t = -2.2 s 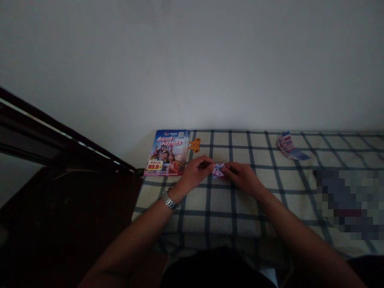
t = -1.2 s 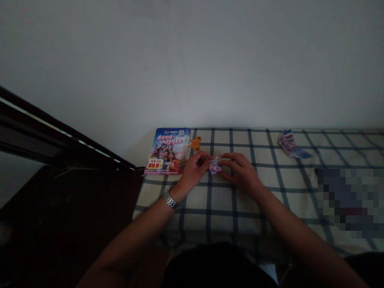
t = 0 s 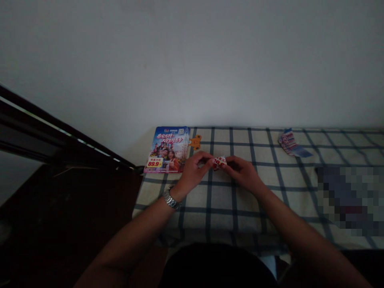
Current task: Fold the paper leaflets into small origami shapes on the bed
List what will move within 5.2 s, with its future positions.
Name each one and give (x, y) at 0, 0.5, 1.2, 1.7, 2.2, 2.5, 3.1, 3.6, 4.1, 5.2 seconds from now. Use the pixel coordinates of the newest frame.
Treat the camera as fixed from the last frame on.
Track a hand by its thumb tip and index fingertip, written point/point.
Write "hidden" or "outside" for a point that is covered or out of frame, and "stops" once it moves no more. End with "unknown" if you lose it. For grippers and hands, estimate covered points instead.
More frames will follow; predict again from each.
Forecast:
right hand: (222, 167)/(220, 163) (222, 166)/(222, 167) (224, 163)/(221, 169) (223, 165)/(219, 167) (223, 166)/(220, 169) (221, 168)/(218, 170) (222, 166)/(222, 171) (220, 168)/(220, 169) (221, 166)/(222, 167) (226, 162)/(226, 162)

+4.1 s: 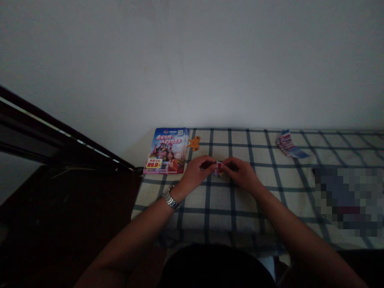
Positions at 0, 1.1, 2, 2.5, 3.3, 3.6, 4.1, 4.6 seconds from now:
folded colorful paper leaflet: (218, 168) (218, 166) (217, 158) (217, 160) (217, 161) (218, 163) (219, 163) (219, 167)
left hand: (218, 166)/(216, 165) (214, 161)/(212, 161) (204, 153)/(203, 154) (207, 156)/(207, 155) (215, 169)/(215, 168) (216, 167)/(216, 162) (214, 163)/(214, 160) (215, 163)/(214, 162)
right hand: (220, 167)/(221, 168) (225, 163)/(225, 163) (229, 159)/(229, 157) (225, 165)/(225, 162) (222, 169)/(222, 168) (223, 167)/(224, 165) (223, 165)/(228, 161) (222, 170)/(217, 165)

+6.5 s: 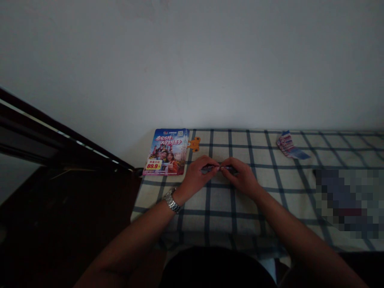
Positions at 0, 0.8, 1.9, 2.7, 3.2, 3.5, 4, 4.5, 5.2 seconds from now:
folded colorful paper leaflet: (219, 167) (220, 166) (220, 165) (219, 166) (221, 162) (219, 157) (224, 160) stops
left hand: (219, 168)/(219, 167) (219, 167)/(219, 165) (216, 165)/(216, 165) (214, 165)/(214, 163) (218, 168)/(216, 166) (214, 163)/(213, 159) (220, 170)/(223, 163) (219, 166)/(220, 162) (218, 166)/(218, 161)
right hand: (222, 169)/(221, 170) (225, 168)/(224, 170) (225, 167)/(222, 165) (225, 168)/(222, 164) (226, 166)/(225, 158) (224, 166)/(227, 166) stops

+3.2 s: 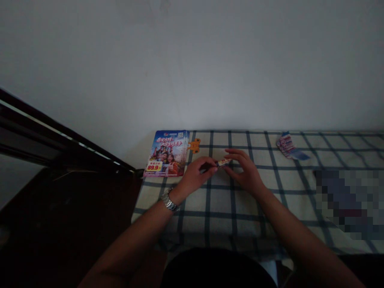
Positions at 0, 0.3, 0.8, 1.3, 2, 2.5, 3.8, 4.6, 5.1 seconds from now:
left hand: (218, 169)/(216, 167) (214, 164)/(213, 160) (220, 171)/(222, 165) (218, 167)/(220, 163) (218, 167)/(218, 162) (217, 167)/(216, 163) stops
right hand: (226, 167)/(225, 159) (224, 167)/(226, 167) (222, 169)/(222, 166) (222, 168)/(223, 167) (221, 168)/(224, 165) (221, 168)/(226, 166) (222, 168)/(227, 166) (221, 169)/(226, 165) (222, 169)/(229, 162)

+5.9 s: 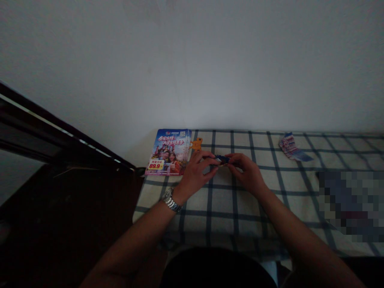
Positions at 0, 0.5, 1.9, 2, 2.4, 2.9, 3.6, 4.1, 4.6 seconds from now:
folded blue and pink paper leaflet: (292, 149) (292, 149) (292, 149) (292, 149) (292, 149) (291, 147) (289, 148) (240, 144) (223, 147)
left hand: (217, 168)/(219, 164) (208, 158)/(209, 157) (216, 166)/(217, 154) (215, 166)/(216, 155) (215, 167)/(217, 157) (216, 165)/(218, 157) (216, 166)/(217, 158) (210, 152)/(210, 143) (211, 154)/(214, 147)
right hand: (229, 166)/(230, 164) (230, 164)/(234, 161) (228, 167)/(228, 158) (227, 167)/(228, 157) (239, 164)/(238, 155) (283, 156)/(288, 150) (292, 154)/(296, 152) (244, 151)/(245, 146) (230, 154)/(228, 149)

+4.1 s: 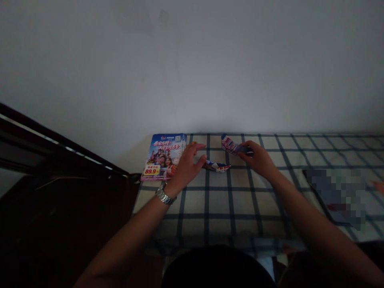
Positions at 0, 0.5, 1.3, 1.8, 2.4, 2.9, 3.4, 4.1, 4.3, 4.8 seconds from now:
folded colorful paper leaflet: (217, 167) (217, 167) (222, 170) (225, 172) (220, 169) (221, 165) (226, 154) (221, 162) (218, 164) (218, 165)
folded blue and pink paper leaflet: (234, 146) (218, 151) (218, 151) (218, 151) (218, 151) (218, 151) (216, 148) (222, 155) (219, 158) (219, 159)
left hand: (205, 156)/(206, 147) (206, 157)/(209, 151) (216, 170)/(218, 170) (216, 172)/(219, 172) (214, 167)/(214, 162) (212, 159)/(213, 154) (212, 149)/(211, 143) (211, 164)/(211, 154) (211, 165)/(211, 154) (212, 166)/(214, 157)
right hand: (238, 153)/(239, 149) (225, 156)/(223, 151) (241, 159)/(237, 155) (233, 175)/(229, 171) (232, 171)/(231, 167) (233, 168)/(232, 163) (240, 159)/(241, 156) (237, 161)/(235, 161) (233, 165)/(232, 164) (232, 167)/(231, 167)

